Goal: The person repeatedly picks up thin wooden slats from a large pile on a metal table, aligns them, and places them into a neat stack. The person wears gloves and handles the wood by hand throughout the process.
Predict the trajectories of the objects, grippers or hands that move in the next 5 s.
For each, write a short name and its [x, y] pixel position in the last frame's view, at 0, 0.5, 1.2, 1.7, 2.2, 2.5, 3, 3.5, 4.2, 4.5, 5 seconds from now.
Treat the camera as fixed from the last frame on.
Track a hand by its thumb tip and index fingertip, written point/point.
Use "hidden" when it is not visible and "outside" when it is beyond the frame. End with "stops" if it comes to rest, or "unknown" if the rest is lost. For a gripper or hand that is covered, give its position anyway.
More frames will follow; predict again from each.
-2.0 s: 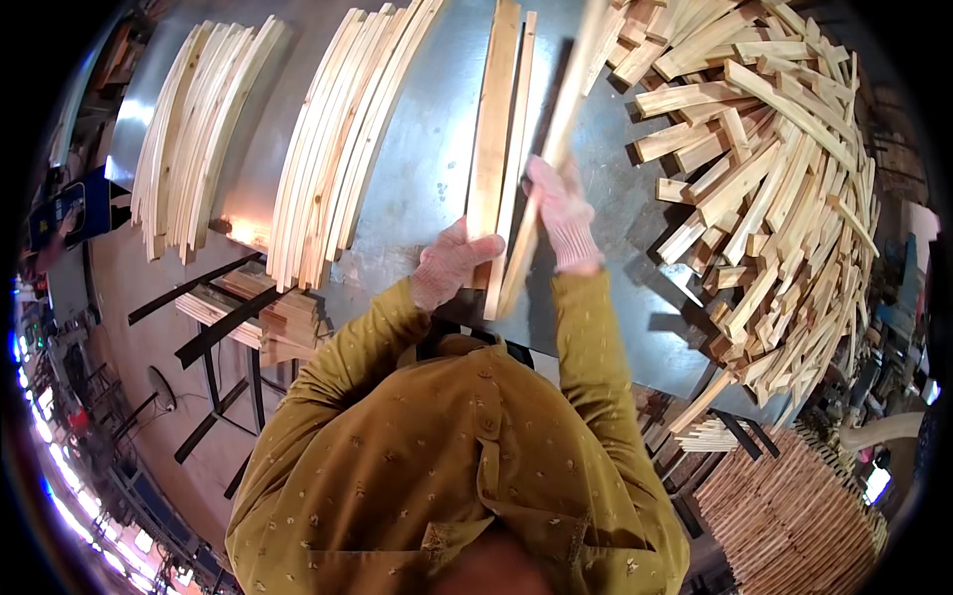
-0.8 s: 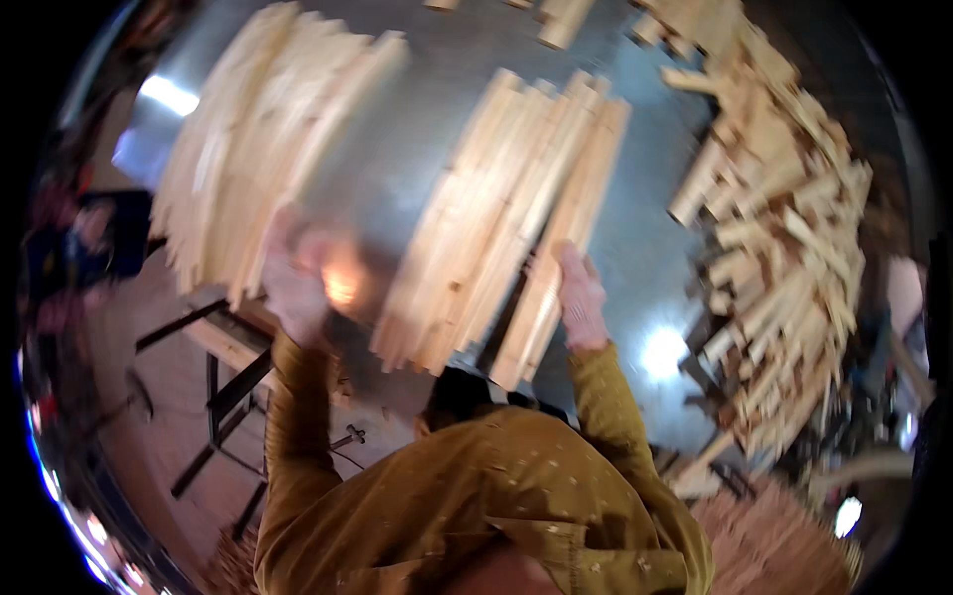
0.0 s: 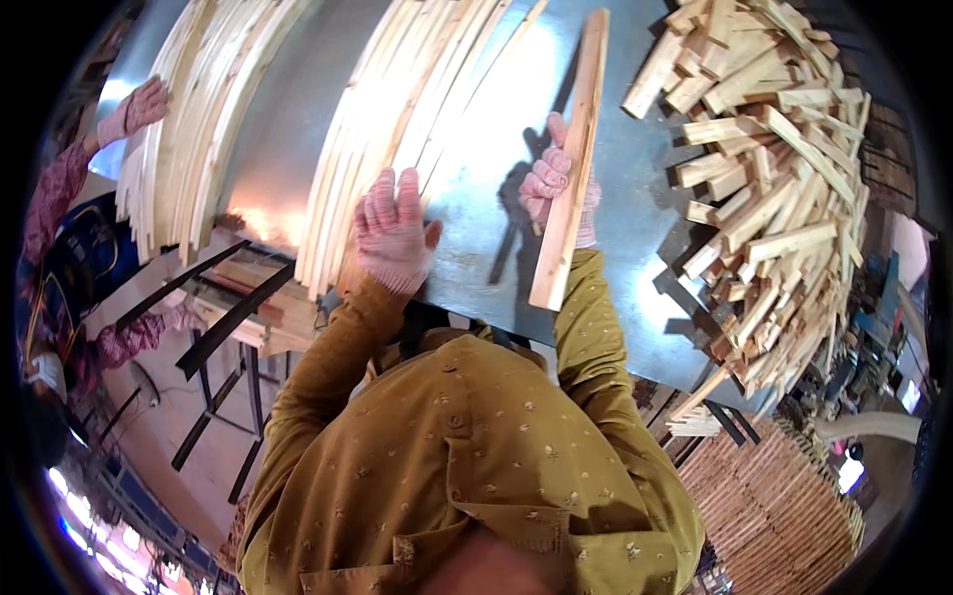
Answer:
tan wooden slat: [573, 156] [461, 179] [477, 131] hidden hidden hidden hidden hidden hidden hidden hidden
bundle of aligned slats: [384, 126] [384, 126] [384, 126] outside [463, 111] [401, 139] [277, 129] [283, 136] [272, 113] stops
flat wooden slat: hidden hidden hidden hidden hidden hidden hidden [397, 140] [218, 145] [331, 109] [214, 136]
left hand: [433, 221]/[415, 172] [417, 181]/[410, 131] [284, 84]/[263, 61] outside [427, 128]/[394, 96] [361, 180]/[344, 139] [211, 171]/[208, 186] [313, 214]/[291, 183] [216, 226]/[223, 199] [224, 144]/[188, 143] [217, 168]/[216, 158]
right hand: [582, 157]/[549, 119] [549, 194]/[485, 203] [513, 98]/[531, 90] outside [497, 150]/[534, 116] [408, 194]/[461, 151] [286, 199]/[347, 146] [380, 187]/[389, 168] [299, 193]/[298, 161] [308, 199]/[335, 137] [205, 180]/[234, 155]

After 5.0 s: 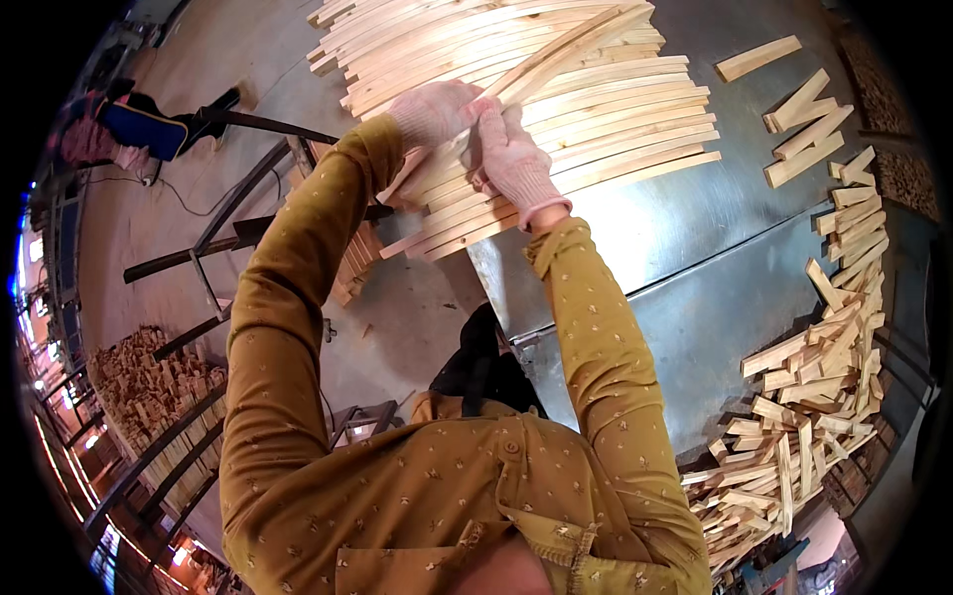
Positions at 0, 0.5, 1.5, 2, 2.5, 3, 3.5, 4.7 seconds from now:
flat wooden slat: [514, 86] [530, 64] hidden hidden hidden hidden hidden hidden
long pale wooden slat: hidden hidden [750, 475] [872, 333] hidden hidden hidden hidden
pale wooden slat: hidden hidden hidden hidden [790, 509] [721, 466] [739, 430] [724, 399]
knotted wooden slat: hidden hidden hidden hidden [759, 462] [674, 437] [692, 414] [678, 340]
thin curved wooden slat: hidden hidden hidden hidden hidden hidden [761, 410] [765, 299]
left hand: [487, 117]/[481, 97] [468, 110]/[453, 71] [719, 479]/[723, 435] [846, 340]/[841, 309] [765, 452]/[761, 449] [667, 436]/[659, 427] [667, 397]/[660, 392] [644, 359]/[651, 302]
right hand: [479, 120]/[503, 119] [580, 194]/[595, 184] [730, 474]/[731, 465] [768, 498]/[769, 510] [734, 475]/[741, 464] [732, 531]/[749, 530] [736, 473]/[756, 465] [718, 367]/[733, 339]

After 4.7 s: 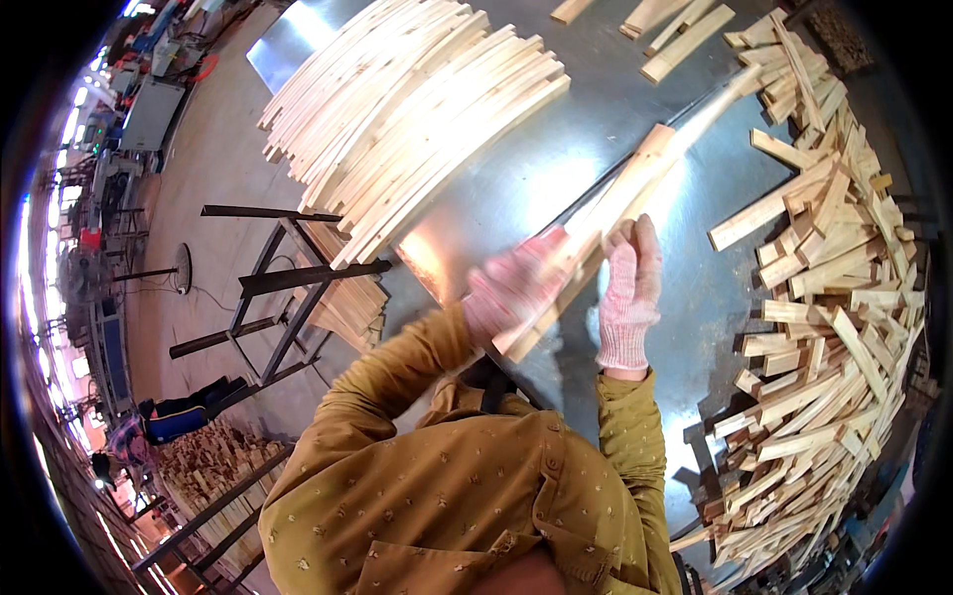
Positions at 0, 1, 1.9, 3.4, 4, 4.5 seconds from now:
pale wooden slat: [573, 245] [591, 208] [626, 299] stops
knotted wooden slat: [591, 253] [608, 223] hidden hidden hidden hidden
broad wooden slat: hidden hidden [687, 286] [643, 262] hidden hidden
narrow pale wooden slat: hidden hidden hidden [760, 422] outside [647, 568]
left hand: [558, 281]/[546, 228] [552, 312]/[559, 249] [682, 328]/[682, 309] [631, 316]/[621, 252] [743, 481]/[771, 459] [729, 523]/[765, 529]
right hand: [627, 252]/[651, 226] [780, 385]/[799, 400] [777, 427]/[801, 442] [656, 461]/[702, 476] [621, 586]/[614, 586] [625, 562]/[623, 562]

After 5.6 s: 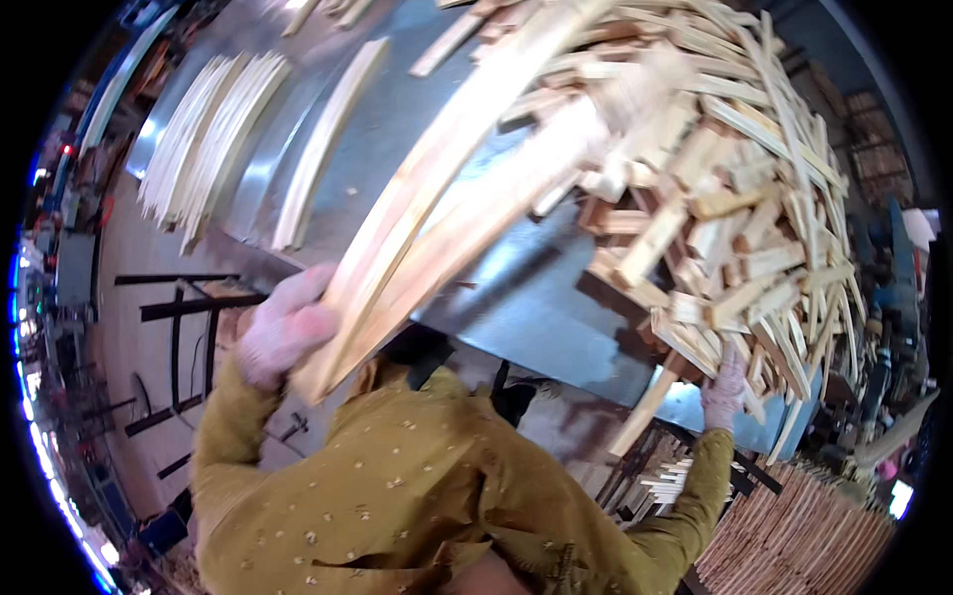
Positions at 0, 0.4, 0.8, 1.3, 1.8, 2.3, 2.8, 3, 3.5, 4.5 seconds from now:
light wooden slat: [439, 164] [400, 158] [357, 112] [340, 126] [316, 122] [316, 122] hidden hidden hidden hidden
reddish wooden slat: [484, 223] [439, 172] [445, 157] [416, 156] [473, 126] [375, 125] hidden hidden hidden hidden
slender wooden slat: hidden [586, 67] [523, 139] [523, 139] hidden hidden hidden hidden hidden hidden
long flat wooden slat: hidden hidden [511, 139] [511, 139] [511, 139] [486, 100] [311, 88] [245, 90] [210, 123] [219, 120]
left hand: [345, 305]/[370, 270] [402, 215]/[411, 203] [344, 209]/[328, 202] [319, 227]/[285, 196] [359, 222]/[342, 177] [347, 205]/[327, 195] [308, 187]/[308, 192] [236, 187]/[225, 184] [197, 192]/[179, 186] [215, 171]/[204, 175]
right hand: [704, 377]/[724, 341] [583, 165]/[602, 109] [405, 249]/[440, 202] [378, 224]/[383, 215] [464, 158]/[484, 148] [485, 218]/[515, 180] [440, 101]/[455, 81] [545, 61]/[562, 44] [643, 25]/[685, 34] [462, 177]/[500, 171]

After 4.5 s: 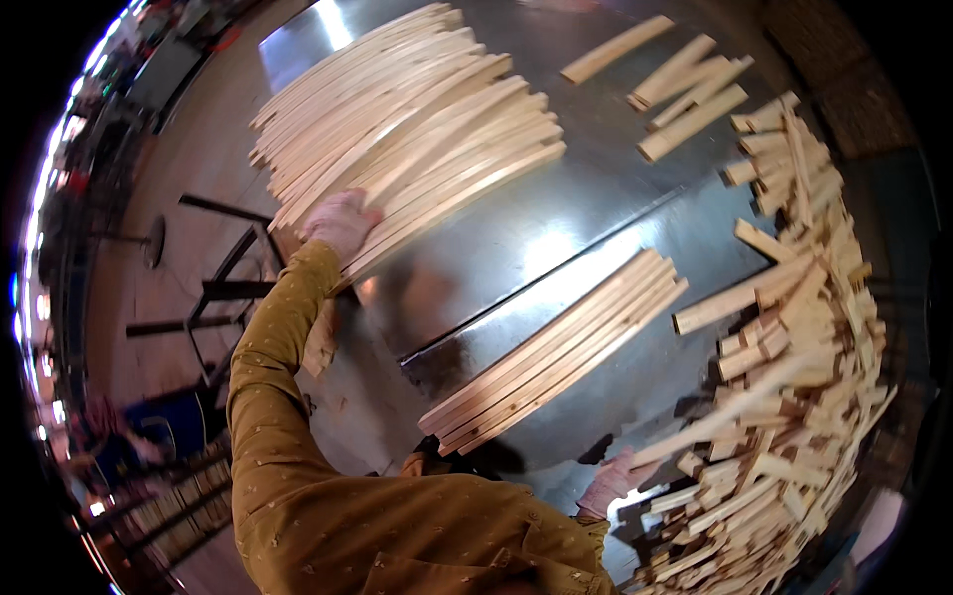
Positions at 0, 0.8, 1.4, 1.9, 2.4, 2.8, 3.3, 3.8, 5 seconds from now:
thin wooden slat: [730, 409] [561, 353] hidden hidden hidden hidden hidden hidden hidden
tan wooden slat: hidden hidden [692, 506] [594, 383] [586, 397] [586, 397] [586, 397] [586, 397] [581, 378]
dark-knotted wooden slat: hidden hidden hidden [715, 512] [663, 416] [615, 432] [586, 461] [421, 154] hidden
long pinkish wooden slat: hidden hidden hidden hidden [767, 469] [764, 442] [741, 392] [638, 421] [623, 407]
long knotted wooden slat: hidden hidden hidden hidden hidden [792, 387] [766, 348] [679, 402] [655, 408]
left hand: [374, 214]/[352, 197] [533, 389]/[556, 343] [711, 486]/[700, 493] [586, 387]/[589, 350] [669, 433]/[664, 430] [616, 425]/[611, 430] [580, 446]/[609, 449] [389, 214]/[376, 186] [522, 425]/[531, 386]
right hand: [632, 450]/[656, 452] [591, 455]/[602, 458] [702, 515]/[743, 517] [737, 509]/[764, 509] [632, 502]/[642, 488] [767, 446]/[799, 432] [783, 460]/[814, 430] [645, 412]/[643, 412] [593, 434]/[611, 419]

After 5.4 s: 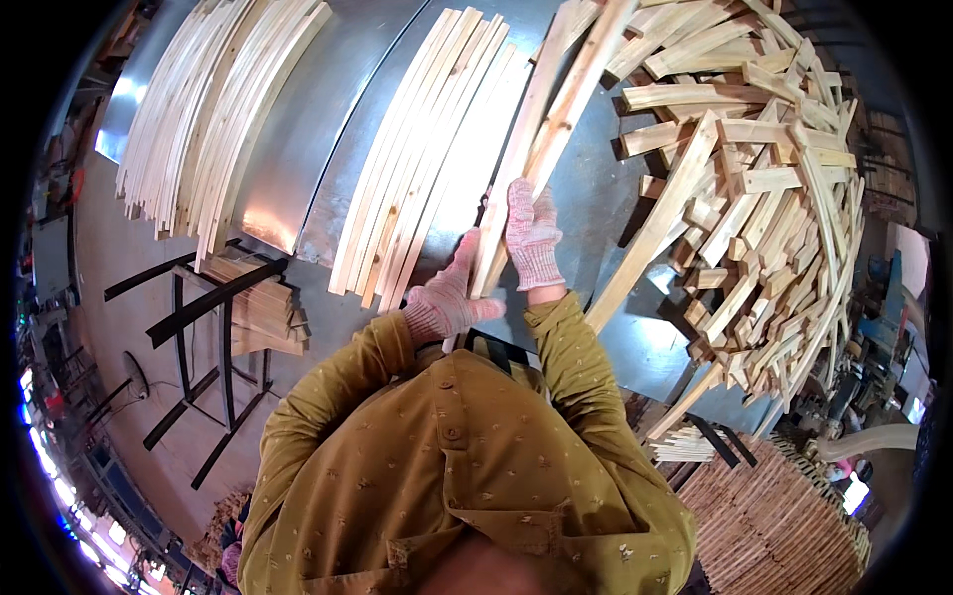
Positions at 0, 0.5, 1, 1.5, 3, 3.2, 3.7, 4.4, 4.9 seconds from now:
long pinkish wooden slat: [517, 156] [479, 195] [436, 160] hidden hidden hidden hidden hidden hidden
long knotted wooden slat: [554, 134] [538, 193] [461, 150] hidden hidden hidden hidden hidden hidden
bundle of aligned slats: [414, 149] [414, 149] [413, 155] [421, 128] [282, 131] [277, 126] [300, 115] [315, 150] [287, 161]
left hand: [494, 298]/[479, 234] [449, 219]/[490, 236] [357, 213]/[347, 204] [413, 93]/[403, 61] [281, 194]/[251, 162] [288, 190]/[249, 164] [280, 179]/[246, 161] [210, 141]/[194, 130] [206, 151]/[177, 130]
right hand: [512, 190]/[522, 177] [543, 216]/[513, 213] [428, 217]/[477, 190] [449, 103]/[494, 82] [298, 201]/[316, 167] [345, 20]/[355, 17] outside [347, 134]/[384, 113] [322, 132]/[362, 111]

